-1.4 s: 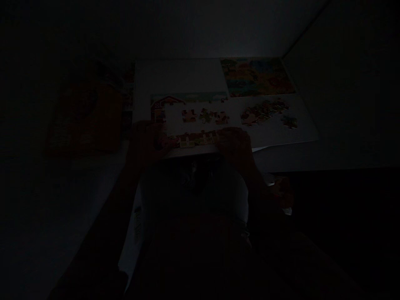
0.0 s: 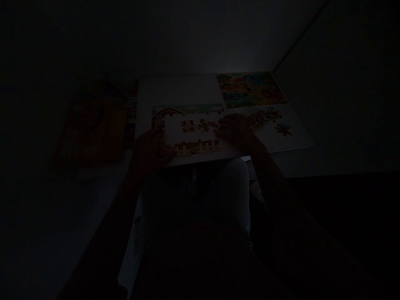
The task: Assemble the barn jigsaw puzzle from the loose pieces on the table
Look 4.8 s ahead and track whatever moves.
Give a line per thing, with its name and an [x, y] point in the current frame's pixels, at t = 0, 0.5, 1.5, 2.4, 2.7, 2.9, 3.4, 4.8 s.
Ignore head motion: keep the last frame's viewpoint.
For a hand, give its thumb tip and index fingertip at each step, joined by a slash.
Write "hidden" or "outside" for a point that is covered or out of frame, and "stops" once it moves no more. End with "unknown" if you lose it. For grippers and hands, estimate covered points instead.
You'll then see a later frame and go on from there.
pink and red jigsaw piece: [221, 126] [225, 129] [211, 134] [203, 138] [223, 144] [229, 143] [229, 142] [208, 142]
right hand: [216, 132]/[219, 123] [222, 135]/[227, 127] [205, 134]/[208, 124] [202, 146]/[203, 130] [230, 149]/[227, 138] [229, 149]/[223, 142] [228, 148]/[223, 144] [212, 147]/[211, 136]

